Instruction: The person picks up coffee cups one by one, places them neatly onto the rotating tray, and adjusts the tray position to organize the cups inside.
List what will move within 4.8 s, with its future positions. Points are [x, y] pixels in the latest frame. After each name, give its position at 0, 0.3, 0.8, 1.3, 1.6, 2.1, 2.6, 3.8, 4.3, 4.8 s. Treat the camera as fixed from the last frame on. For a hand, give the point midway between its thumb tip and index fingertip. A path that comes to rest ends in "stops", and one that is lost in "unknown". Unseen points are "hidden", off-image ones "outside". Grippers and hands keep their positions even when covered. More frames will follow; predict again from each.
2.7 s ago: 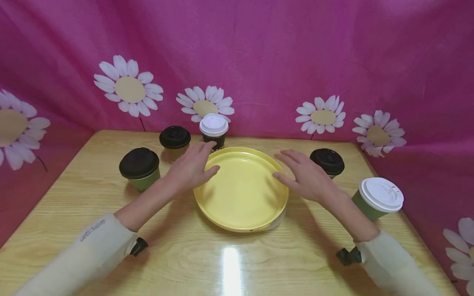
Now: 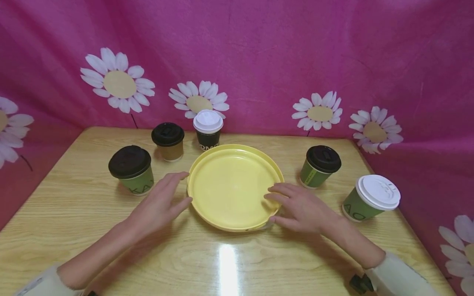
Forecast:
left hand: [195, 184] [189, 186] [181, 189] [166, 189] [157, 190] [140, 186] [126, 186] [131, 181] [132, 178] [135, 176]
right hand: [269, 205] [268, 208] [264, 214] stops

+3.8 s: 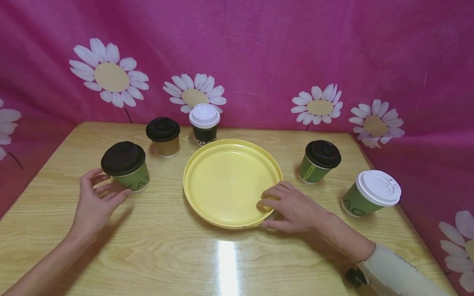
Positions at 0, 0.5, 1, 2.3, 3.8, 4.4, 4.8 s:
large green paper cup with black lid: [127, 167] [127, 167] [126, 167] [127, 166] [159, 166] [173, 164] [183, 168]
left hand: [125, 178] [126, 176] [129, 174] [134, 167] [165, 166] [177, 165] [186, 169]

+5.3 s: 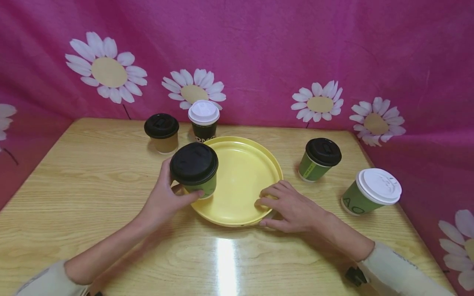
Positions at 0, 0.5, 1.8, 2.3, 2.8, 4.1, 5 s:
large green paper cup with black lid: [196, 171] [204, 176] [213, 185] stops
left hand: [198, 172] [206, 177] [214, 185] [216, 187] [215, 186] [210, 185] [221, 192]

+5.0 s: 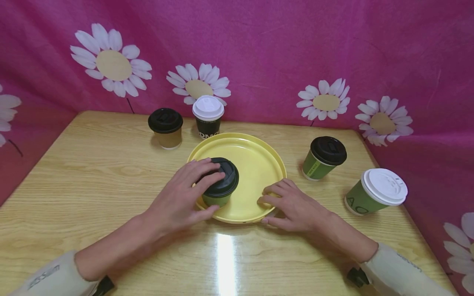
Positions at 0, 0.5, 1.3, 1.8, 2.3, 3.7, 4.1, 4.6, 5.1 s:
large green paper cup with black lid: [218, 183] [218, 183] [217, 183] [217, 182] [215, 180] [212, 176] [211, 174] stops
left hand: [225, 189] [226, 190] [225, 188] [224, 187] [220, 183] [216, 179] [213, 178] [211, 176] [210, 175]
right hand: [263, 209] [263, 209] [262, 210] [261, 211] [257, 212] [251, 215] [248, 215] [245, 216] [244, 217]

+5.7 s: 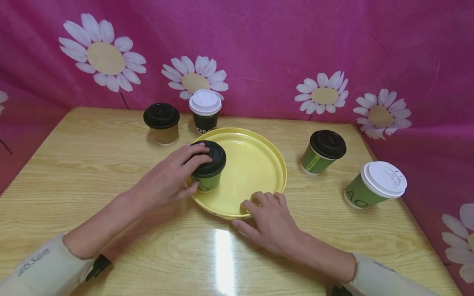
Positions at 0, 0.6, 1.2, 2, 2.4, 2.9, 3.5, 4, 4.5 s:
left hand: [208, 170] [207, 168] [207, 168] [207, 169] [207, 169] [208, 168] [207, 166] [181, 140] [166, 134]
right hand: [242, 214] [241, 215] [244, 214] [262, 205] [261, 205] [260, 205] stops

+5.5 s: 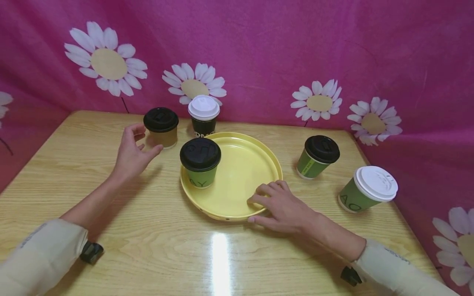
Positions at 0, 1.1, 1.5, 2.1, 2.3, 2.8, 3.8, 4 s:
left hand: [159, 137] [160, 138] [162, 138] [162, 134] [163, 134] [164, 131] [167, 128] [167, 128]

